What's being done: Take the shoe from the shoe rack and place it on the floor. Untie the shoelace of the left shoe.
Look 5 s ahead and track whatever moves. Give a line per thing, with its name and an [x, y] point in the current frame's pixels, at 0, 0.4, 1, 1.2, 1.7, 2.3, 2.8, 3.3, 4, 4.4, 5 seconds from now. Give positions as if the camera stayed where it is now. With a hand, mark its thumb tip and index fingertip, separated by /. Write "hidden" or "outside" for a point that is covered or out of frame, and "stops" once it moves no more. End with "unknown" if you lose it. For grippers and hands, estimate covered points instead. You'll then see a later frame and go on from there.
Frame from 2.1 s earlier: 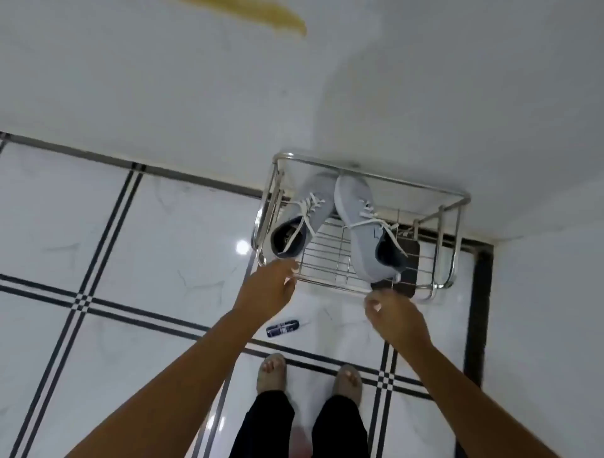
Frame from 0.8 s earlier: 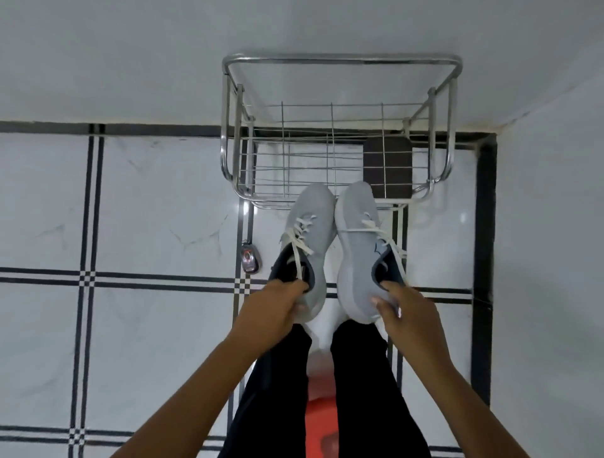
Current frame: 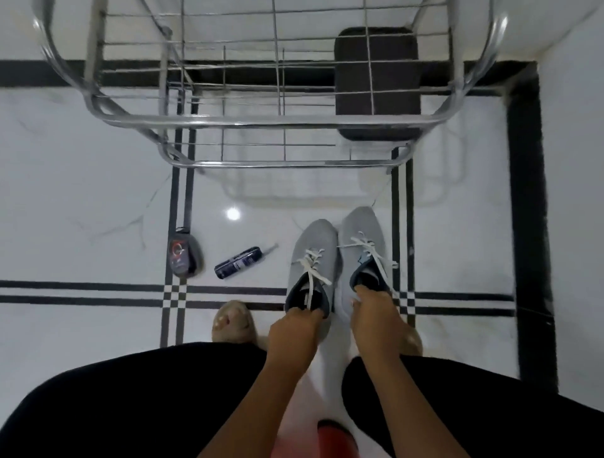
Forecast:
grey sneaker: [312, 272] [309, 247] [303, 317] [303, 327] [303, 315] [306, 323] [304, 322] [303, 321] [298, 321] stops
grey sneaker: [363, 260] [356, 245] [355, 335] [353, 340] [349, 349] stops
white shoelace: [311, 267] [309, 247] [304, 320] [303, 328] [302, 310] [306, 317] [307, 308] [304, 313] [295, 312] stops
left hand: [309, 331]/[319, 314] [309, 315]/[318, 300] [305, 369]/[313, 368] [302, 354]/[304, 353] [293, 334]/[293, 336] [298, 333]/[295, 330] [298, 330]/[300, 333] [257, 319]/[261, 325] [279, 332]/[278, 332] [299, 327]/[300, 319] [310, 325]/[308, 316]
right hand: [362, 302]/[357, 300] [342, 295]/[341, 278] [350, 353]/[342, 334] [346, 353]/[340, 339] [301, 321]/[301, 322] [334, 281]/[329, 287] [314, 334]/[313, 336] [342, 302]/[342, 297] [322, 330]/[319, 331] [311, 334]/[307, 336] [317, 331]/[312, 334]

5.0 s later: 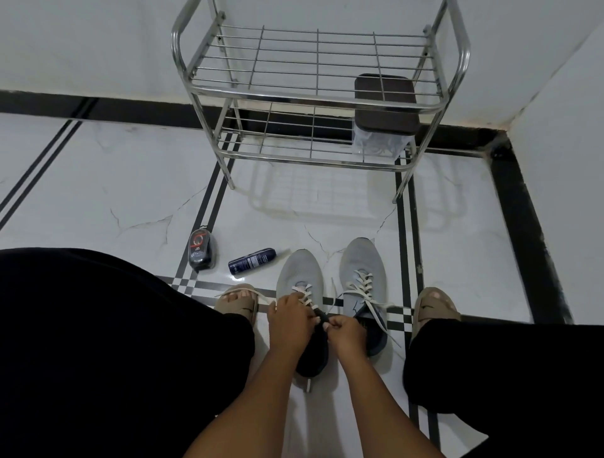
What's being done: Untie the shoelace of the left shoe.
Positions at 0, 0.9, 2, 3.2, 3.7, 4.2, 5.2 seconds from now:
grey sneaker: [306, 310] [303, 314] [310, 319] [303, 322] [307, 319] [301, 321] [300, 326]
white shoelace: [304, 296] [301, 299] [312, 306] [305, 305] [304, 301] [299, 302] [296, 308]
left hand: [318, 311]/[316, 306] [273, 295]/[272, 301] [286, 324]/[288, 326] [285, 312]/[286, 312] [304, 308]/[301, 306] [303, 310]/[305, 310] [280, 326]/[283, 326]
right hand: [325, 324]/[319, 326] [318, 314]/[312, 304] [351, 286]/[343, 289] [319, 335]/[316, 340] [321, 329]/[317, 331] [316, 331]/[313, 331] [299, 330]/[300, 334]

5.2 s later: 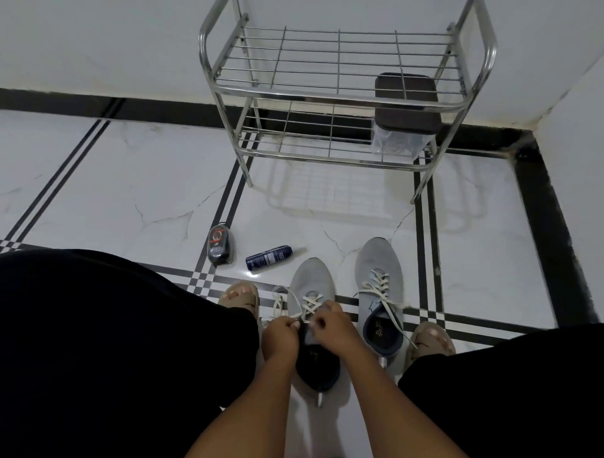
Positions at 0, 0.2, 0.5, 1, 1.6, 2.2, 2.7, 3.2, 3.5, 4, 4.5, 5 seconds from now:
grey sneaker: [314, 323] [319, 331] [319, 334] [320, 335] [321, 335] [315, 335] [314, 330] [316, 332] [314, 331] [315, 332] [319, 336] [323, 346]
white shoelace: [311, 305] [318, 311] [318, 308] [320, 312] [322, 314] [313, 314] [315, 310] [317, 312] [313, 313] [313, 313] [317, 315] [313, 323]
left hand: [295, 322]/[297, 322] [296, 324]/[299, 328] [298, 325]/[301, 329] [300, 326]/[303, 329] [318, 318]/[313, 306] [301, 305]/[306, 320] [304, 303]/[305, 306] [317, 317]/[317, 322] [277, 298]/[285, 301] [297, 307]/[298, 314] [311, 329]/[310, 330] [309, 329]/[313, 333]
right hand: [313, 327]/[314, 330] [321, 308]/[330, 322] [322, 317]/[317, 322] [313, 334]/[311, 329] [346, 305]/[354, 297] [338, 340]/[334, 341] [335, 338]/[335, 342] [331, 339]/[332, 344] [334, 339]/[335, 345] [336, 338]/[337, 345] [343, 347]/[346, 344] [327, 322]/[323, 320]

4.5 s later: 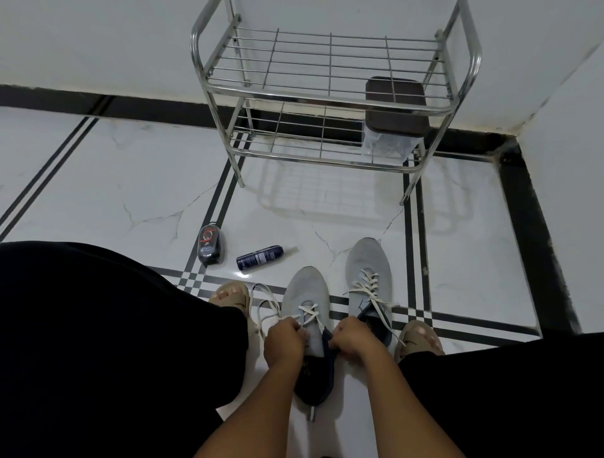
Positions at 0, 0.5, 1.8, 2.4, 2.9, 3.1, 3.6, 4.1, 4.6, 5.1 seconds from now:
grey sneaker: [311, 335] [314, 345] [315, 351] stops
white shoelace: [309, 314] [304, 323] [303, 326] [311, 321] [312, 323] [319, 323] [321, 324] [320, 327] [313, 328] [318, 326]
left hand: [302, 328]/[302, 329] [300, 329]/[304, 332] [295, 334]/[299, 336] [293, 333]/[296, 335] [298, 325]/[296, 322] [312, 328]/[316, 315] [313, 324]/[316, 318] [312, 321]/[306, 329] [305, 323]/[301, 322] [308, 314]/[307, 316]
right hand: [334, 345]/[337, 343] [318, 322]/[314, 319] [315, 326]/[314, 329] [314, 324]/[317, 317] [339, 294]/[347, 285] [313, 348]/[322, 351] [332, 341]/[327, 343] [332, 354]/[328, 353] [331, 348]/[323, 348] [336, 344]/[337, 347]

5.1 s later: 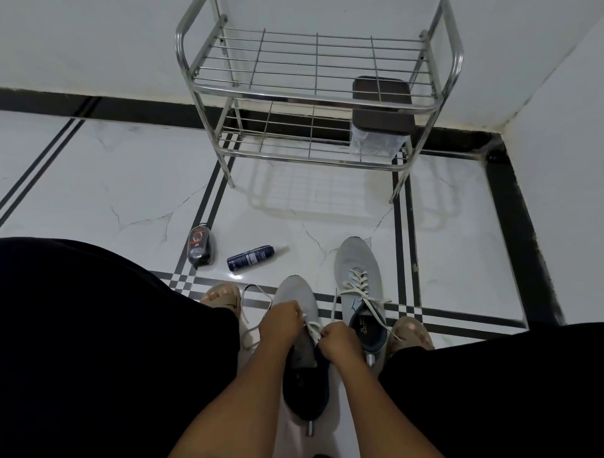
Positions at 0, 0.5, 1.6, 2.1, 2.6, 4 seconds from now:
white shoelace: [310, 324] [294, 319] [296, 321] [295, 322] [308, 322] [315, 321]
left hand: [300, 313]/[298, 315] [253, 283]/[260, 289] [288, 329]/[290, 329] [285, 329]/[288, 327] [292, 328]/[296, 328] [291, 328]/[290, 328]
right hand: [327, 342]/[328, 345] [326, 344]/[322, 348] [308, 321]/[298, 317] [303, 310]/[307, 321] [340, 292]/[335, 295] [341, 286]/[345, 286]

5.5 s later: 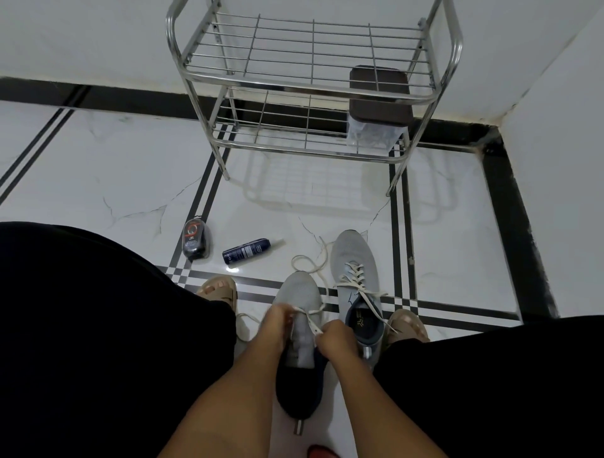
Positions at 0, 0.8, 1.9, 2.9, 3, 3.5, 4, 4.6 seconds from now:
white shoelace: [304, 311] [292, 309] [311, 319] [309, 313] [309, 313] [287, 303] [308, 312] [301, 316]
left hand: [292, 311]/[295, 317] [269, 304]/[278, 303] [303, 315]/[304, 320] [299, 311]/[300, 313] [297, 312]/[299, 312] [242, 276]/[247, 273] [297, 307]/[298, 311] [288, 301]/[289, 302]
right hand: [319, 340]/[317, 342] [326, 341]/[320, 341] [322, 343]/[315, 344] [331, 336]/[327, 337] [331, 336]/[325, 337] [332, 331]/[326, 331] [329, 336]/[324, 338] [326, 337]/[323, 338]

